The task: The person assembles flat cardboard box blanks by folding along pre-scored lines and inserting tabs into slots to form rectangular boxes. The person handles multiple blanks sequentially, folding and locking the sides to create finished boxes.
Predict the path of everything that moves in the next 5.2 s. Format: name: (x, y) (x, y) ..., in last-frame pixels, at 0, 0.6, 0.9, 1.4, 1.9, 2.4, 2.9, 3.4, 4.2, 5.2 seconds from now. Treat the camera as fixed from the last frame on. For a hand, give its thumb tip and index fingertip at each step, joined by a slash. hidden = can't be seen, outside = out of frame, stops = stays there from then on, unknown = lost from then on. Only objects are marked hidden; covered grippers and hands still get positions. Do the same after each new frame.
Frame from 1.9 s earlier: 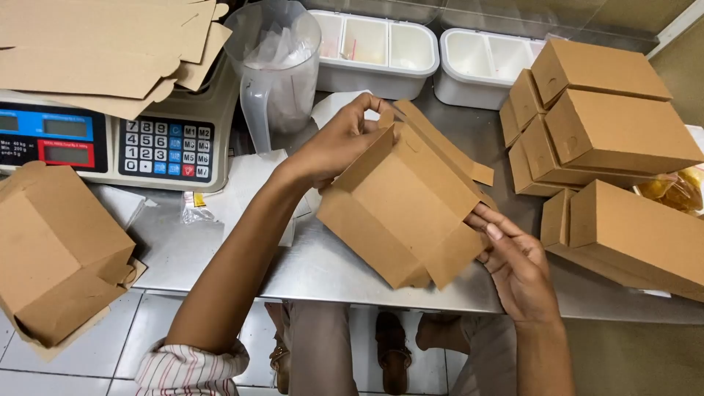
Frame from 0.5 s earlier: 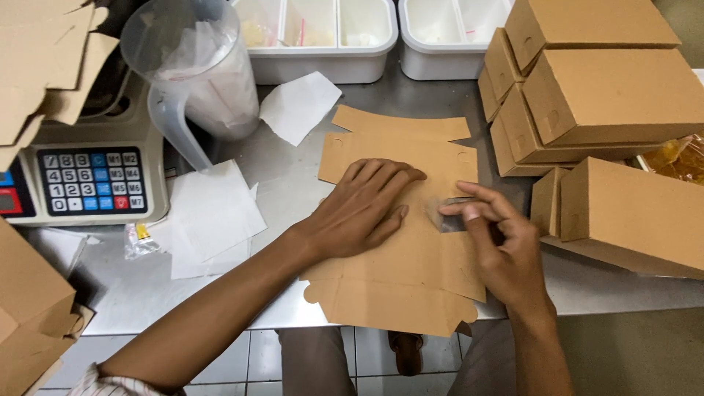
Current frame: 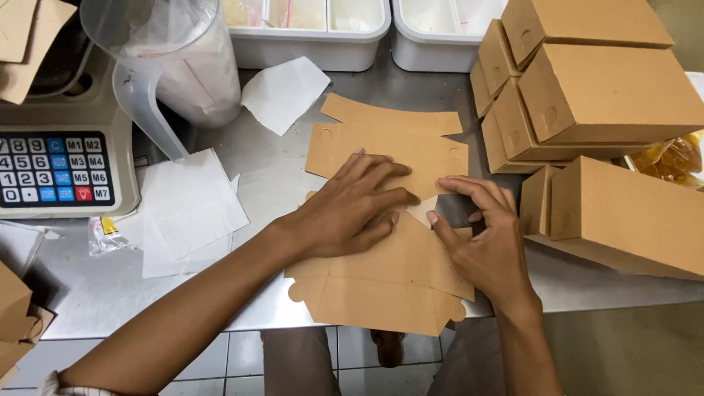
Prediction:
left hand: (392, 217)/(406, 207) (392, 220)/(412, 205) (393, 218)/(412, 203) (394, 220)/(413, 204) (390, 216)/(407, 207) (316, 181)/(320, 184) (303, 213)/(306, 198) (317, 218)/(316, 189) (334, 201)/(339, 182) (338, 208)/(341, 171)
right hand: (432, 218)/(437, 182) (437, 203)/(438, 178) (430, 227)/(431, 184) (435, 224)/(435, 180) (439, 210)/(431, 182) (437, 204)/(415, 195) (382, 175)/(377, 185) (382, 174)/(370, 182) (357, 182)/(354, 166) (357, 191)/(352, 175)

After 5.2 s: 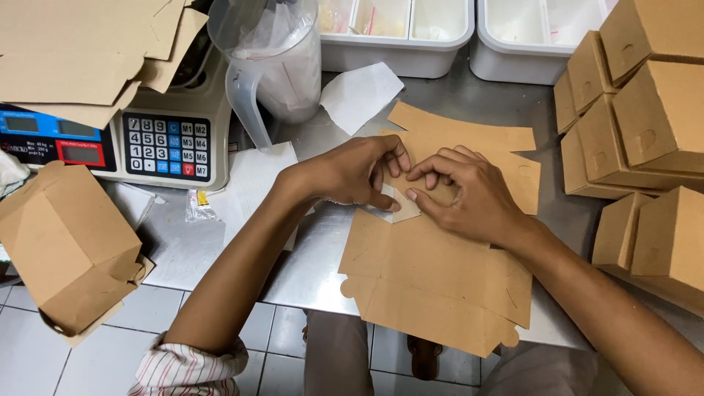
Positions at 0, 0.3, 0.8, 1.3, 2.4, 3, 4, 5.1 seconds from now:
brown cardboard box blank: (445, 231) (445, 232) (445, 231) (444, 231) (444, 231) (442, 233) (413, 226) (407, 254)
left hand: (394, 210)/(401, 174) (393, 219)/(401, 173) (394, 188)/(400, 168) (394, 208)/(402, 171) (394, 203)/(400, 174) (377, 202)/(396, 207) (373, 169)/(367, 95) (441, 207)/(445, 195)
right hand: (414, 195)/(411, 179) (415, 196)/(412, 179) (413, 201)/(410, 181) (412, 200)/(410, 181) (421, 199)/(413, 182) (502, 243)/(486, 243) (488, 220)/(508, 195) (459, 213)/(462, 171)

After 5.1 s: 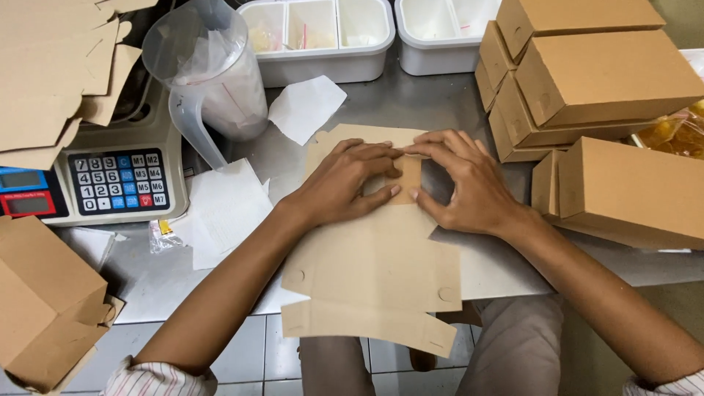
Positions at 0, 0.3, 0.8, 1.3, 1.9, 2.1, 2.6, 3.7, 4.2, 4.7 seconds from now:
right hand: (412, 194)/(408, 155) (407, 215)/(404, 141) (424, 187)/(413, 134) (425, 178)/(414, 136) (417, 213)/(403, 144) (421, 203)/(406, 145) (428, 175)/(410, 143) (414, 213)/(404, 142) (421, 193)/(408, 141) (427, 172)/(411, 143)

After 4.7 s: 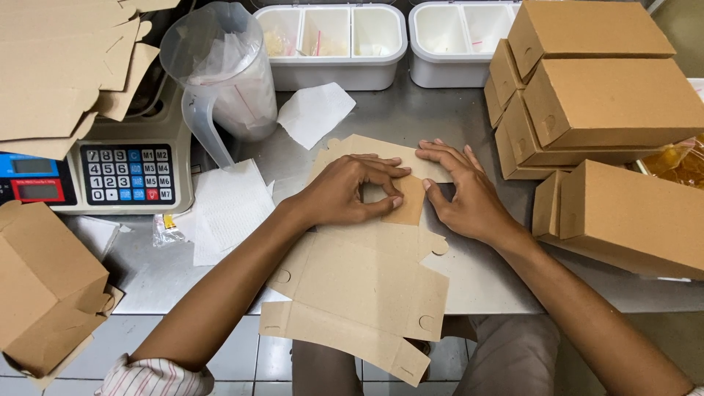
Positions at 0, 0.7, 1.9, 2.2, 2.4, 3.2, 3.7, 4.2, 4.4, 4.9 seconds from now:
brown cardboard box blank: (363, 251) (362, 252) (374, 253) (373, 254) (375, 254) (385, 258) (398, 264) stops
left hand: (398, 203)/(401, 201) (396, 203)/(398, 202) (325, 145)/(317, 134) (323, 146)/(310, 141) (323, 153)/(305, 147) (325, 153)/(339, 135) (337, 152)/(351, 139) (367, 177)/(380, 147) (372, 180)/(380, 149) (363, 186)/(375, 154)
right hand: (430, 184)/(415, 155) (420, 218)/(405, 157) (424, 218)/(386, 164) (426, 217)/(386, 164) (433, 203)/(390, 164) (446, 186)/(421, 178) (446, 186)/(418, 179) (432, 177)/(394, 157) (410, 187)/(392, 186) (407, 190)/(391, 188)

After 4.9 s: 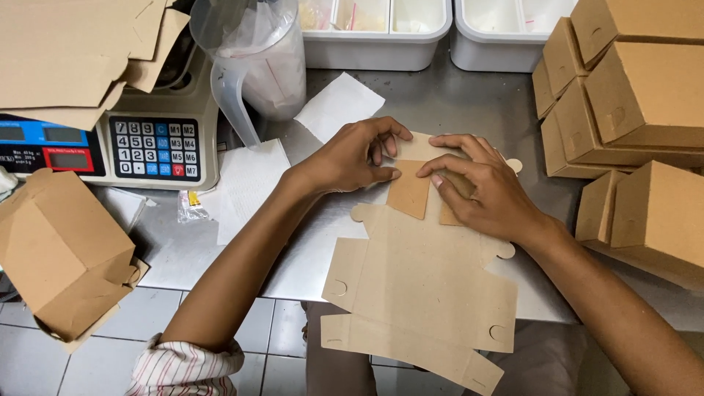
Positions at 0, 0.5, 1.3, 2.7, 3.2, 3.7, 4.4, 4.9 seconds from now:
brown cardboard box blank: (424, 260) (424, 260) (423, 258) (425, 256) (422, 257) (430, 260) (439, 264) (440, 265)
left hand: (391, 174)/(406, 140) (385, 201)/(405, 151) (395, 162)/(401, 139) (393, 177)/(402, 145) (393, 152)/(399, 143) (393, 174)/(402, 151) (401, 195)/(402, 132) (437, 192)/(406, 135)
right hand: (439, 181)/(421, 178) (438, 180)/(421, 176) (438, 180)/(422, 176) (440, 180)/(422, 176) (472, 174)/(454, 151) (467, 182)/(451, 166) (479, 183)/(457, 164) (498, 177)/(489, 156)

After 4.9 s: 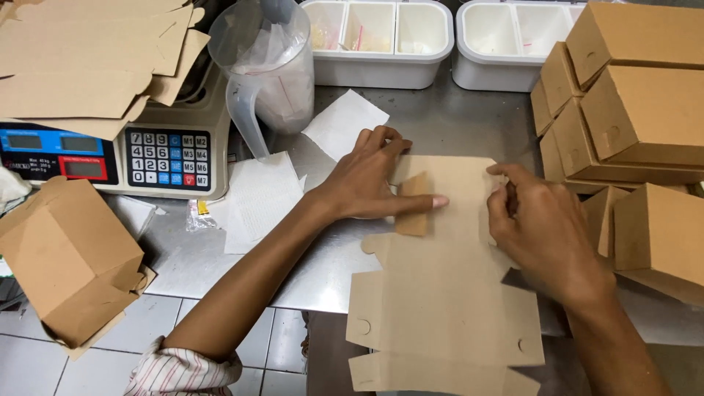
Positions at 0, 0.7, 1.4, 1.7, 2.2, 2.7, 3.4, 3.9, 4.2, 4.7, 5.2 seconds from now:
brown cardboard box blank: (444, 277) (456, 242) (444, 138) (372, 240) (409, 273) (420, 276) (417, 278) (412, 280) (412, 278) stops
left hand: (441, 205)/(411, 150) (372, 181)/(392, 131) (342, 88)/(341, 97) (361, 131)/(356, 147) (405, 146)/(425, 132) (436, 177)/(443, 167) (430, 206)/(441, 171) (431, 208)/(451, 176) (427, 207)/(448, 175) (424, 211)/(448, 177) (430, 215)/(452, 179)
right hand: (500, 192)/(491, 172) (515, 167)/(525, 119) (584, 244)/(549, 196) (400, 384)/(378, 337) (445, 193)/(452, 169) (472, 202)/(480, 190) (458, 204)/(441, 187) (449, 235)/(433, 160) (450, 213)/(437, 155) (451, 191)/(444, 156) (453, 208)/(441, 160)

